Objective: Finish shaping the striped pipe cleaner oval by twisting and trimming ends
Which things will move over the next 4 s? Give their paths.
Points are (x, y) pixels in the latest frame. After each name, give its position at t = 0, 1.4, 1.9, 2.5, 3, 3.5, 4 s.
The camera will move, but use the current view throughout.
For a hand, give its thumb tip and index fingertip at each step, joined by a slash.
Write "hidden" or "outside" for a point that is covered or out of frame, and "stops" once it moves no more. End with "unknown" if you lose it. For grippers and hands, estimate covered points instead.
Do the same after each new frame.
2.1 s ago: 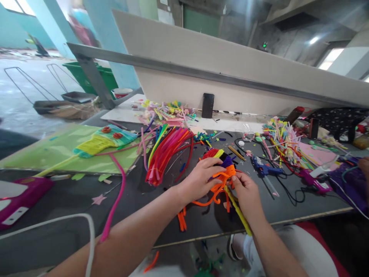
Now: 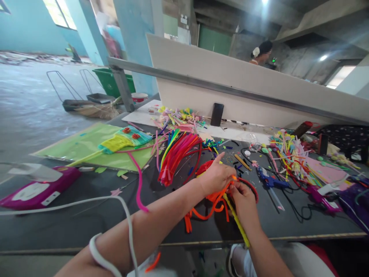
striped pipe cleaner oval with yellow stem: (218, 187) (235, 166) (229, 165) (232, 172) (230, 172) stops
left hand: (231, 178)/(235, 180) (213, 152)/(225, 161) (225, 169)/(227, 166) (228, 176)/(231, 173) (223, 174)/(226, 173) (225, 177)/(228, 175) (224, 172)/(228, 174)
right hand: (230, 185)/(228, 188) (246, 181)/(245, 183) (243, 188)/(242, 182) (245, 188)/(241, 185) (244, 189)/(239, 195) (242, 197)/(238, 194) (239, 192)/(235, 194)

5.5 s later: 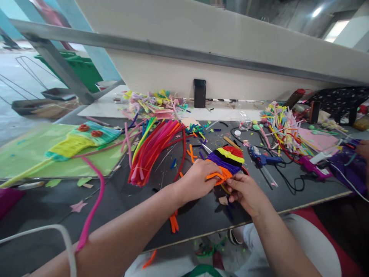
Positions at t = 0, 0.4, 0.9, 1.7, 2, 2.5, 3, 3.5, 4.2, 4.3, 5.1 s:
striped pipe cleaner oval with yellow stem: (226, 162) (226, 164) (226, 164) (240, 148) (241, 149) (227, 151) (227, 156) (224, 156) (222, 150) stops
left hand: (219, 178)/(225, 178) (224, 181)/(224, 180) (224, 181)/(221, 182) (182, 138)/(190, 135) (219, 175)/(225, 166) (220, 167)/(221, 169) (221, 167)/(224, 166) (222, 170)/(227, 165) (223, 172)/(226, 164) (223, 171)/(225, 163) (220, 169)/(223, 168)
right hand: (226, 180)/(227, 183) (224, 180)/(225, 184) (225, 176)/(226, 184) (245, 172)/(242, 166) (246, 174)/(243, 168) (234, 174)/(231, 169) (237, 171)/(235, 169) (237, 169)/(236, 168) (234, 172)/(232, 174) (233, 173)/(232, 175) (233, 174)/(234, 171)

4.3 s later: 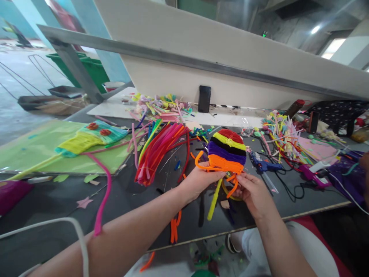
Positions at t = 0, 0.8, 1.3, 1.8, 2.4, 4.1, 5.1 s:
striped pipe cleaner oval with yellow stem: (227, 154) (227, 156) (223, 154) (220, 153) (222, 155) (227, 161) (224, 162)
right hand: (237, 177)/(235, 179) (236, 178)/(237, 175) (237, 174)/(239, 173) (234, 171)/(237, 170) (233, 171)/(241, 166) (232, 176)/(242, 170) (230, 177)/(238, 170)

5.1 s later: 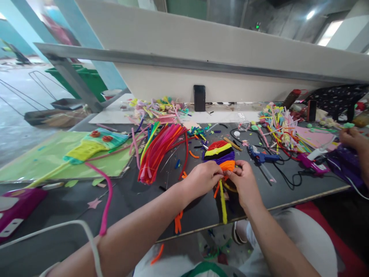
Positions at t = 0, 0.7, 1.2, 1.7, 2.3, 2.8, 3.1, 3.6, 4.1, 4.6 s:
striped pipe cleaner oval with yellow stem: (220, 156) (219, 156) (218, 156) (224, 158) (225, 141) (216, 142) (216, 142) (213, 143) stops
left hand: (222, 175)/(223, 177) (221, 176)/(223, 178) (221, 176)/(223, 178) (206, 155)/(208, 154) (224, 173)/(231, 163) (221, 160)/(224, 157) (220, 160)/(221, 155) (219, 159)/(221, 154) (221, 159)/(224, 153) (219, 160)/(222, 160)
right hand: (227, 170)/(234, 163) (227, 171)/(232, 162) (228, 171)/(233, 161) (232, 166)/(241, 161) (239, 158)/(247, 145) (230, 159)/(228, 155) (229, 163)/(227, 158) (225, 163)/(225, 162) (228, 161)/(228, 163) (227, 164)/(231, 160)

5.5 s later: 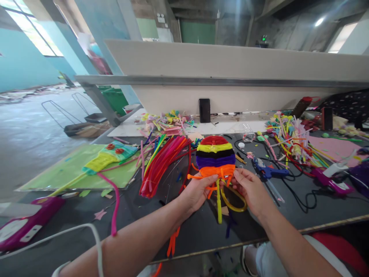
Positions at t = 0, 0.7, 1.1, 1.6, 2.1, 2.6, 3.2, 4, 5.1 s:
striped pipe cleaner oval with yellow stem: (216, 159) (221, 170) (217, 178) (217, 179) (218, 179) (217, 178) (214, 177) (213, 179) (210, 181)
left hand: (218, 176)/(221, 173) (198, 159)/(198, 149) (218, 194)/(221, 190) (214, 181)/(212, 185) (214, 183)/(213, 186) (214, 180)/(212, 182) (218, 179)/(215, 181) (217, 181)/(212, 183) (197, 159)/(196, 158)
right hand: (234, 174)/(231, 173) (234, 180)/(235, 183) (223, 186)/(225, 189) (223, 187)/(226, 192) (222, 188)/(224, 192) (222, 187)/(226, 197) (219, 185)/(223, 193) (223, 181)/(222, 193) (226, 185)/(229, 190)

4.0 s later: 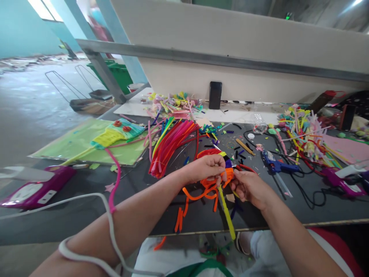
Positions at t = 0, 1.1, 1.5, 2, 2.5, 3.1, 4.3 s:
striped pipe cleaner oval with yellow stem: (224, 166) (220, 168) (239, 153) (235, 151) (239, 150) (241, 150) (247, 149)
left hand: (229, 169)/(223, 170) (207, 144)/(205, 143) (218, 150)/(222, 157) (232, 181)/(236, 175) (234, 175)/(230, 177) (233, 178)/(228, 173) (234, 170)/(232, 173)
right hand: (233, 170)/(231, 181) (236, 173)/(238, 179) (259, 165)/(257, 170) (254, 166)/(251, 168) (256, 167)/(252, 162) (239, 175)/(242, 164) (242, 172)/(247, 168)

